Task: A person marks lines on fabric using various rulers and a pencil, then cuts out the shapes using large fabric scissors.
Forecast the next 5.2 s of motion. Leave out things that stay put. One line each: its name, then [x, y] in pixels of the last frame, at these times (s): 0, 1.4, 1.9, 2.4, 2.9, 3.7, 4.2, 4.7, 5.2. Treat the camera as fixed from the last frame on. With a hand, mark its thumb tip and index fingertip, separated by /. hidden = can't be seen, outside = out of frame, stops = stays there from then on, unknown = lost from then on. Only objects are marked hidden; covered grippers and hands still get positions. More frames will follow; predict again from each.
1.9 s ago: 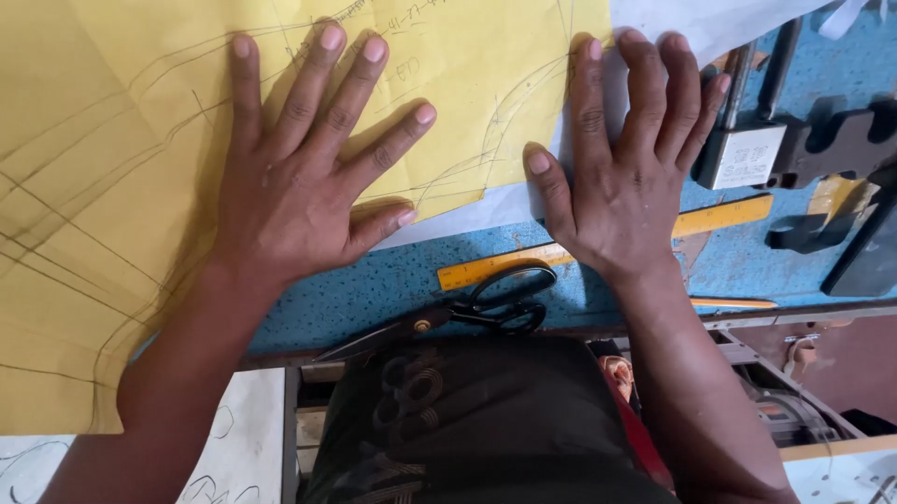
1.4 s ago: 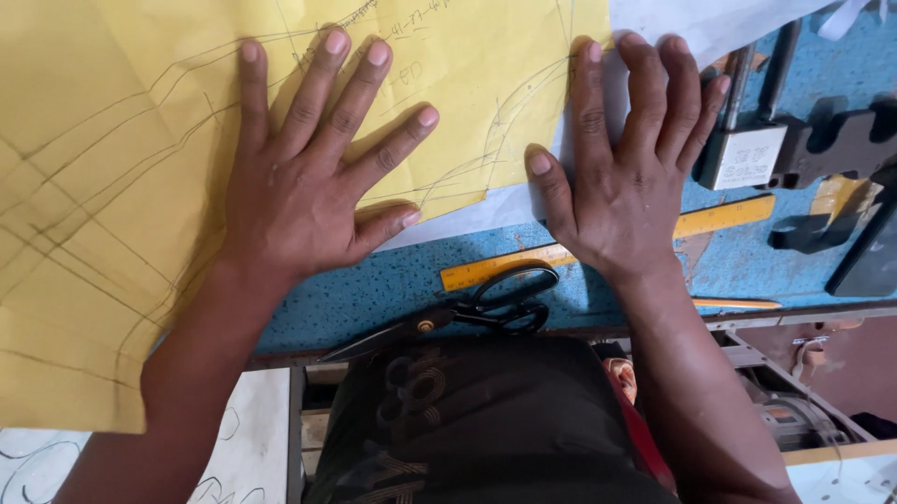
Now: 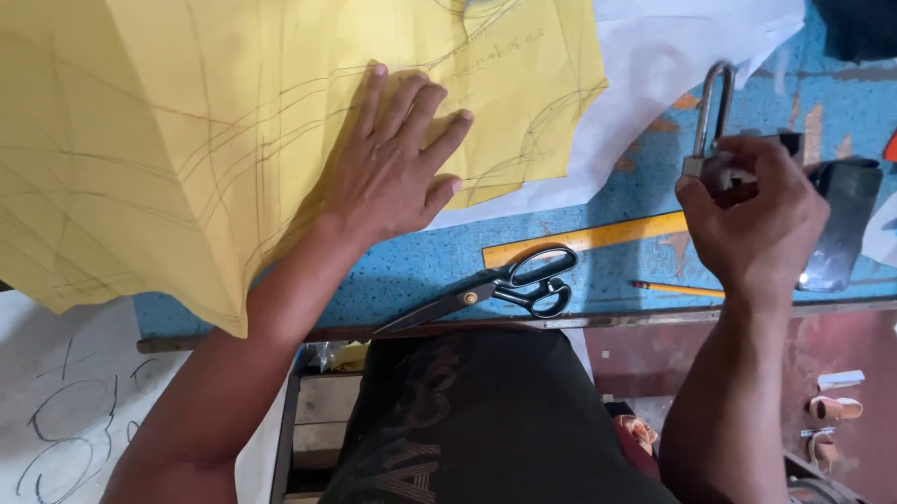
long-shackle metal padlock: [711, 147] [429, 73] stops
yellow-orange ruler: [610, 234] [626, 227] [642, 84] [565, 123] [562, 117] [595, 83] [598, 80] [605, 77] [605, 74]
yellow pencil: [694, 291] [694, 291] [694, 291] [672, 294] outside [718, 109] [707, 107] [692, 105] [685, 99]
left hand: [461, 180]/[464, 115] [456, 175]/[471, 146] [501, 173]/[534, 155] [540, 119]/[556, 96] [545, 93]/[551, 97] [604, 115]/[599, 45] [611, 108]/[602, 44] [619, 104]/[604, 38] [621, 105]/[610, 34]
right hand: [693, 181]/[718, 148] [658, 222]/[659, 215] [651, 150]/[672, 104] [691, 304]/[670, 288] outside [720, 141]/[698, 116] [712, 140]/[694, 120] [696, 150]/[686, 121] [695, 151]/[683, 121]

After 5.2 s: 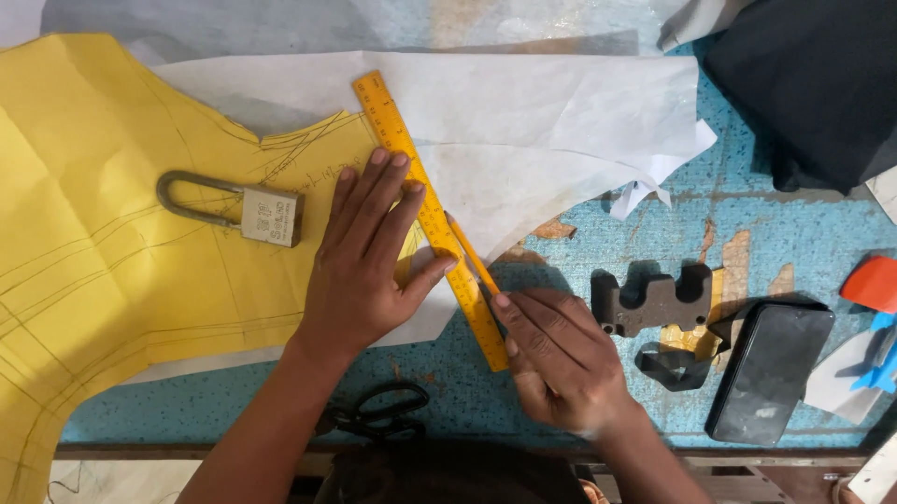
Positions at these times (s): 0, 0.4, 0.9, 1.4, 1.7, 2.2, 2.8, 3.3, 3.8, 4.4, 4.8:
yellow-orange ruler: [432, 221] [432, 220] [435, 229] [437, 261] [454, 228] [415, 224] [399, 229] [394, 231] [391, 236] [387, 247] [391, 255]
yellow pencil: [492, 286] [490, 285] [478, 282] [673, 480] [628, 469] [461, 369] [439, 346] [430, 335] [429, 315] [421, 315] [417, 321]
left hand: [460, 252]/[424, 183] [459, 251]/[422, 182] [461, 255]/[425, 199] [404, 193]/[413, 228] [381, 268]/[342, 269] [351, 265]/[421, 205] [332, 275]/[425, 212] [334, 271]/[428, 214] [337, 270]/[419, 206] [338, 279]/[405, 218] [357, 307]/[400, 225]
right hand: [514, 339]/[499, 304] [510, 340]/[497, 304] [511, 335]/[475, 306] outside/[692, 484] outside/[642, 482] [462, 396]/[470, 362] [436, 367]/[444, 331] [428, 351]/[435, 318] [430, 351]/[425, 311] [423, 350]/[423, 310] [420, 356]/[420, 316]

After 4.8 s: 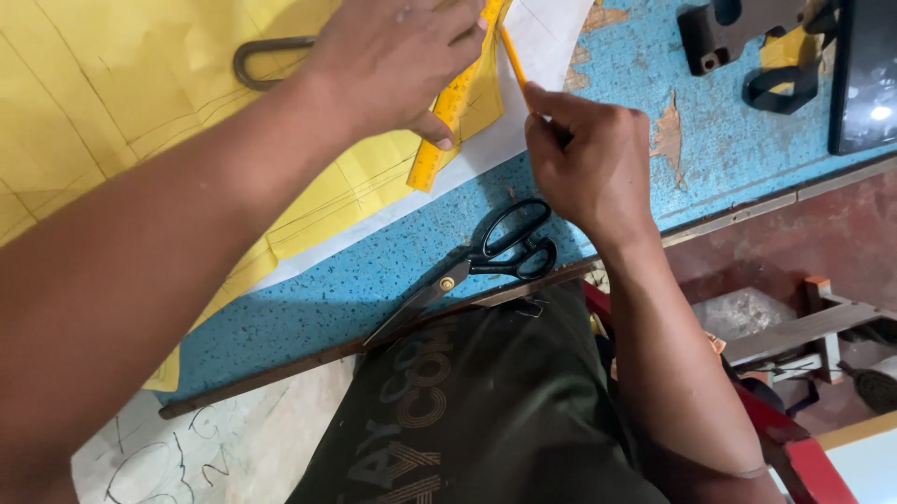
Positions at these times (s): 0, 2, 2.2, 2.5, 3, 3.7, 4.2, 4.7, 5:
yellow-orange ruler: [465, 73] hidden hidden hidden [484, 109] [489, 82] [521, 48] [455, 60] [444, 103]
yellow pencil: [526, 90] [535, 134] [542, 143] [538, 146] [546, 174] [729, 305] [740, 278] [749, 346] [693, 399]
right hand: [542, 117]/[526, 85] [559, 151]/[540, 137] [562, 153]/[542, 138] [560, 162]/[540, 148] [574, 198]/[544, 181] [730, 334]/[718, 308] [698, 301]/[715, 289] [732, 385]/[718, 346] [690, 448]/[672, 392]

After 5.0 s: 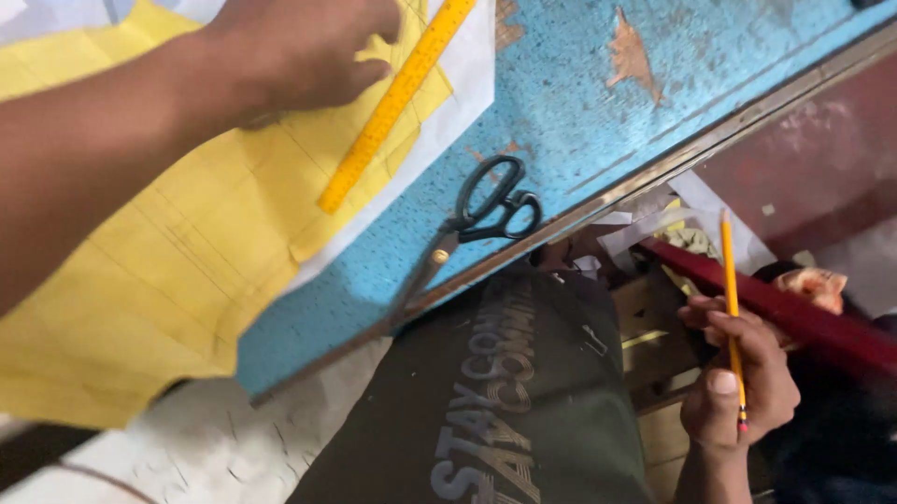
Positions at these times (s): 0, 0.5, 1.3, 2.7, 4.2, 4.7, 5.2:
yellow-orange ruler: [406, 84] [375, 107] [368, 121] [375, 110] [394, 104] outside outside
yellow pencil: [733, 322] [565, 355] [464, 308] [341, 253] [589, 37] outside [453, 15]
left hand: [380, 76]/[377, 51] [342, 189]/[424, 87] [347, 195]/[436, 97] [345, 195]/[436, 98] [403, 114]/[453, 23] unknown
right hand: [729, 375]/[714, 321] [563, 389]/[586, 349] [460, 324]/[466, 302] [322, 271]/[332, 251] [536, 48]/[505, 21] outside/[790, 2] [419, 62]/[469, 33]

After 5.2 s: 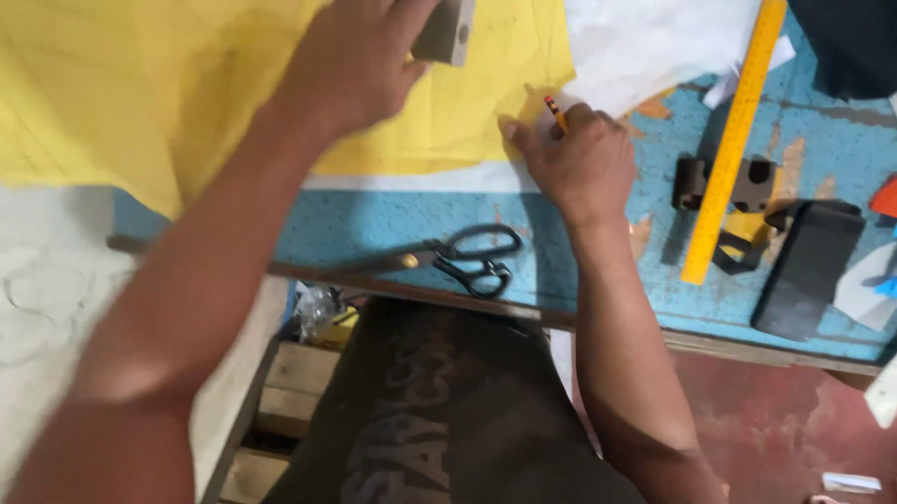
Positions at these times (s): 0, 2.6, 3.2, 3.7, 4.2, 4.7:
long-shackle metal padlock: hidden [389, 89] [369, 68] stops
yellow-orange ruler: [736, 133] [736, 133] [632, 162] [388, 136] [407, 151] [410, 143]
yellow pencil: [562, 122] hidden [628, 285] [630, 326] [521, 297] [496, 247]
right hand: [514, 125]/[560, 142] [817, 226]/[776, 223] [582, 271]/[601, 256] [627, 293]/[605, 281] [492, 274]/[507, 253] [462, 244]/[485, 222]

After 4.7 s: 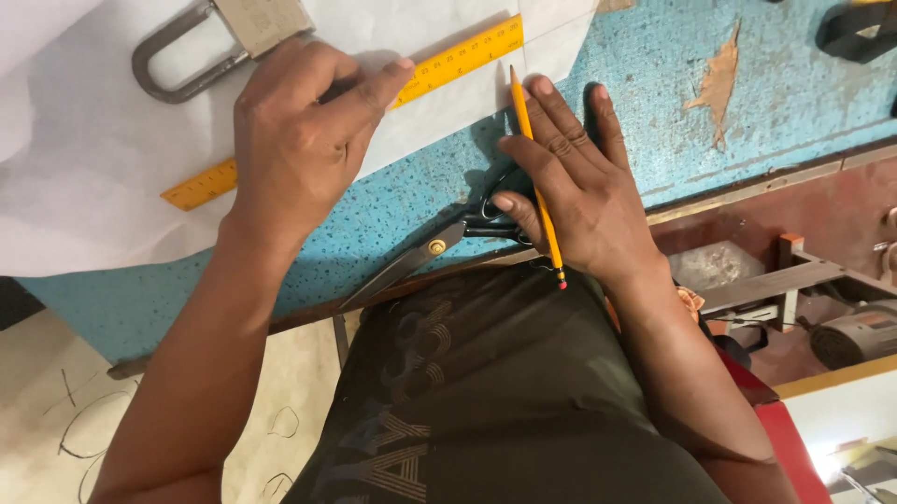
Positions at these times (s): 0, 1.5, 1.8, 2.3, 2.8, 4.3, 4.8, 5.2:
yellow-orange ruler: [357, 109] [350, 107] [350, 105] outside [556, 13] outside outside outside
yellow pencil: [537, 179] [494, 183] [492, 186] [665, 256] [685, 167] outside outside outside
left hand: [377, 68]/[410, 62] [387, 61]/[409, 50] [389, 59]/[414, 46] outside outside outside outside outside
right hand: [491, 197]/[507, 150] [465, 161]/[461, 136] [467, 158]/[460, 135] [624, 219]/[640, 124] [637, 165]/[676, 99] outside outside outside

